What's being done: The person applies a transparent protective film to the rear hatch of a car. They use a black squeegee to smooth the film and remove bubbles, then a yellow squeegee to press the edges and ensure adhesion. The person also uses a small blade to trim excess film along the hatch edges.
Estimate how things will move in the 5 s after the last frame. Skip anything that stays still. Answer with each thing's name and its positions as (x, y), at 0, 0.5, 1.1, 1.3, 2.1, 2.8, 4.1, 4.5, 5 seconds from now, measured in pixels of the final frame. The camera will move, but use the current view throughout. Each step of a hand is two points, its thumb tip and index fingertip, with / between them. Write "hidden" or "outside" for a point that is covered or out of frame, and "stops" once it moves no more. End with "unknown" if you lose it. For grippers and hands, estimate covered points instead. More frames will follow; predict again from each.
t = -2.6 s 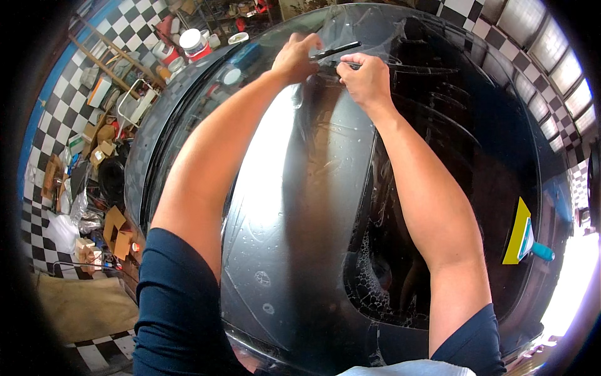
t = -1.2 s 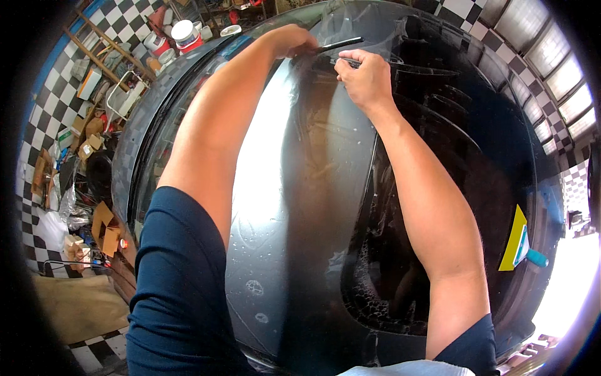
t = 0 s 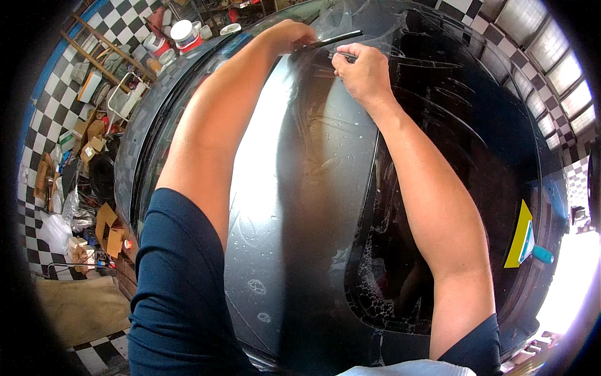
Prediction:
transparent protective film: (312, 186) (311, 185) (310, 184) (310, 183) (310, 183) (310, 184) (299, 179) (298, 178) (294, 179)
left hand: (315, 34)/(313, 39) (314, 34)/(312, 39) (310, 34)/(312, 41) (312, 37)/(313, 42) (311, 39)/(306, 44) (310, 36)/(307, 41) (304, 54)/(301, 59) (306, 50)/(305, 55) (306, 53)/(299, 58)
right hand: (336, 56)/(340, 50) (335, 56)/(339, 50) (337, 54)/(340, 50) (337, 56)/(340, 51) (336, 55)/(339, 50) (338, 54)/(339, 52) (338, 49)/(339, 50) stops

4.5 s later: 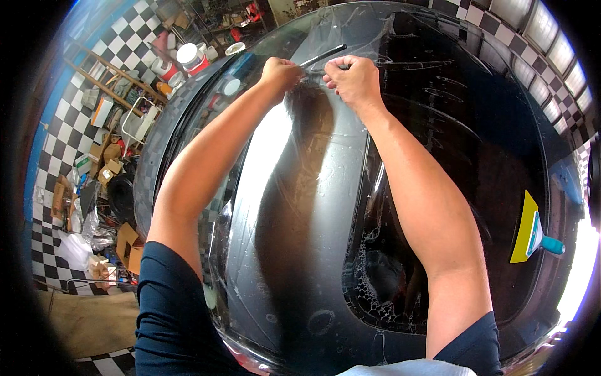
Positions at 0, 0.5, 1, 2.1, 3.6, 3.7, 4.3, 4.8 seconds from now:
black and silver utility knife: (339, 67) (336, 66) (337, 66) (339, 63) (342, 63) (343, 63) (347, 62) (384, 52)
left hand: (301, 70)/(300, 75) (301, 72)/(296, 78) (300, 73)/(296, 74) (301, 74)/(296, 76) (300, 72)/(292, 72) (298, 72)/(291, 72) (301, 66)/(295, 68) (322, 59)/(314, 64)
right hand: (326, 65)/(328, 69) (324, 62)/(326, 68) (325, 60)/(326, 70) (326, 55)/(325, 69) (332, 58)/(332, 69) (332, 57)/(332, 69) (337, 55)/(340, 70) (386, 42)/(383, 54)

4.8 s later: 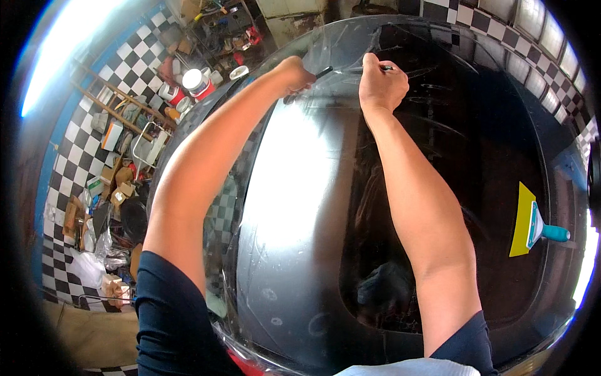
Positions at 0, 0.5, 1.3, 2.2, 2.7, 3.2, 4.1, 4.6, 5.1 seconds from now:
black and silver utility knife: (370, 69) (372, 57) (370, 56) (374, 56) (375, 57) (358, 49) (347, 56) stops
left hand: (316, 80)/(309, 86) (334, 64)/(327, 73) (328, 54)/(325, 59) (285, 37)/(285, 42) (271, 46)/(273, 49) (272, 56)/(259, 55) (255, 59)/(258, 60) (265, 68)/(265, 66) (265, 72)/(263, 76)
right hand: (369, 59)/(370, 70) (378, 50)/(373, 55) (373, 43)/(368, 53) (383, 38)/(371, 59) (383, 40)/(370, 60) (362, 55)/(356, 51) (354, 57)/(351, 61) stops

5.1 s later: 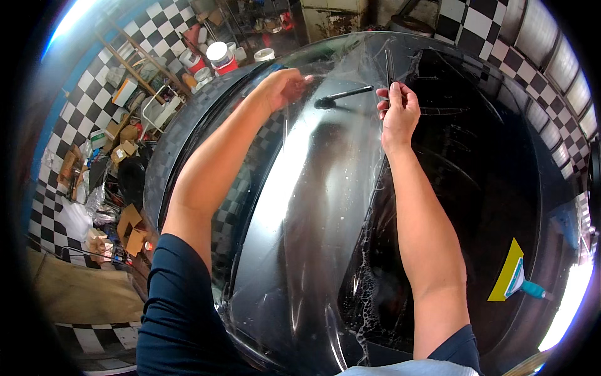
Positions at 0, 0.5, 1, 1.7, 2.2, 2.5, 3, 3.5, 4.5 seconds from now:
transparent protective film: (317, 209) (329, 208) (334, 206) (344, 209) (343, 207) (341, 207) (346, 208) stops
black and silver utility knife: (391, 76) (392, 75) (393, 76) (409, 65) (368, 70) (349, 77) (339, 89) (374, 73) (344, 93)
left hand: (303, 71)/(300, 75) (318, 71)/(312, 72) (318, 80)/(309, 77) (320, 94)/(311, 96) (318, 88)/(306, 87) (312, 85)/(302, 86) (312, 85)/(307, 91) (304, 81)/(303, 90) (302, 81)/(302, 91)
right hand: (397, 85)/(392, 85) (397, 84)/(394, 84) (399, 85)/(395, 84) (407, 65)/(409, 69) (367, 77)/(379, 77) (349, 84)/(363, 86) (332, 90)/(350, 93) (367, 73)/(378, 82) (338, 93)/(357, 91)

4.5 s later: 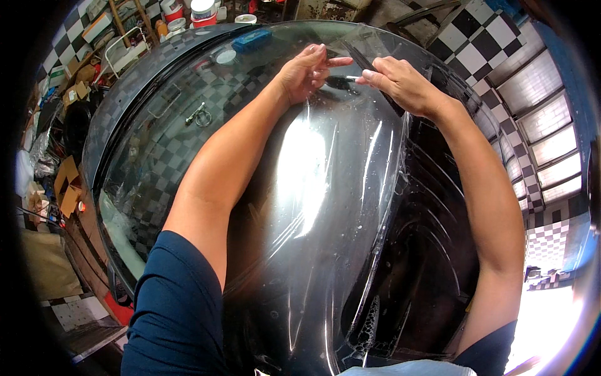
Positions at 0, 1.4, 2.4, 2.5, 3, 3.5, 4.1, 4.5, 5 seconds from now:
transparent protective film: (334, 202) (338, 203) (337, 203) (338, 203) (328, 199) (357, 195) (344, 207) stops
black and silver utility knife: (373, 75) (361, 73) (405, 67) (430, 72) (439, 98) (415, 99) (406, 96) (394, 92) (391, 92)
left hand: (324, 45)/(318, 57) (322, 45)/(325, 53) (321, 42)/(326, 52) (321, 41)/(328, 52) (321, 42)/(330, 55) (400, 17)/(394, 19) (422, 54)/(420, 52) (412, 69)/(410, 62) (414, 85)/(397, 84)
right hand: (369, 72)/(385, 78) (355, 71)/(364, 68) (401, 47)/(395, 60) (437, 55)/(426, 66) (434, 91)/(428, 94) (415, 86)/(404, 88) (403, 73)/(384, 73) (402, 72)/(382, 68) (401, 72)/(377, 75)

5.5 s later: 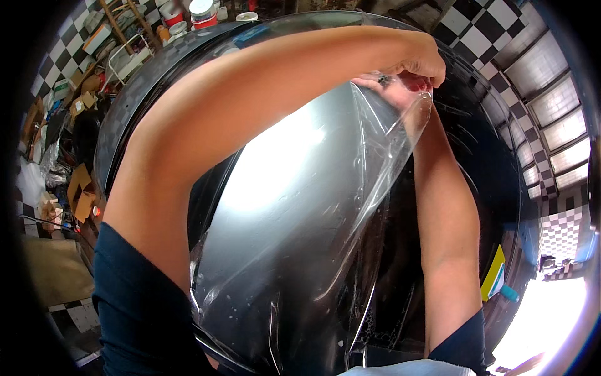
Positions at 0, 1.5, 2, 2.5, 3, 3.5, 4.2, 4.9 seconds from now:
transparent protective film: (347, 199) (346, 201) (344, 203) (344, 201) (340, 201) (343, 198) (304, 192) (337, 201)
black and silver utility knife: (385, 80) hidden hidden hidden hidden hidden (367, 63) hidden
left hand: (438, 85)/(435, 88) (417, 82)/(418, 79) (404, 78)/(403, 77) (408, 74)/(405, 75) (378, 55)/(380, 61) (365, 42)/(353, 64) (384, 56)/(377, 55) (333, 70)/(336, 69)
right hand: (405, 47)/(371, 45) (389, 49)/(365, 53) (383, 51)/(363, 48) (392, 49)/(368, 50) (392, 57)/(371, 53) (391, 57)/(368, 54) (379, 47)/(357, 38) (391, 55)/(371, 56)

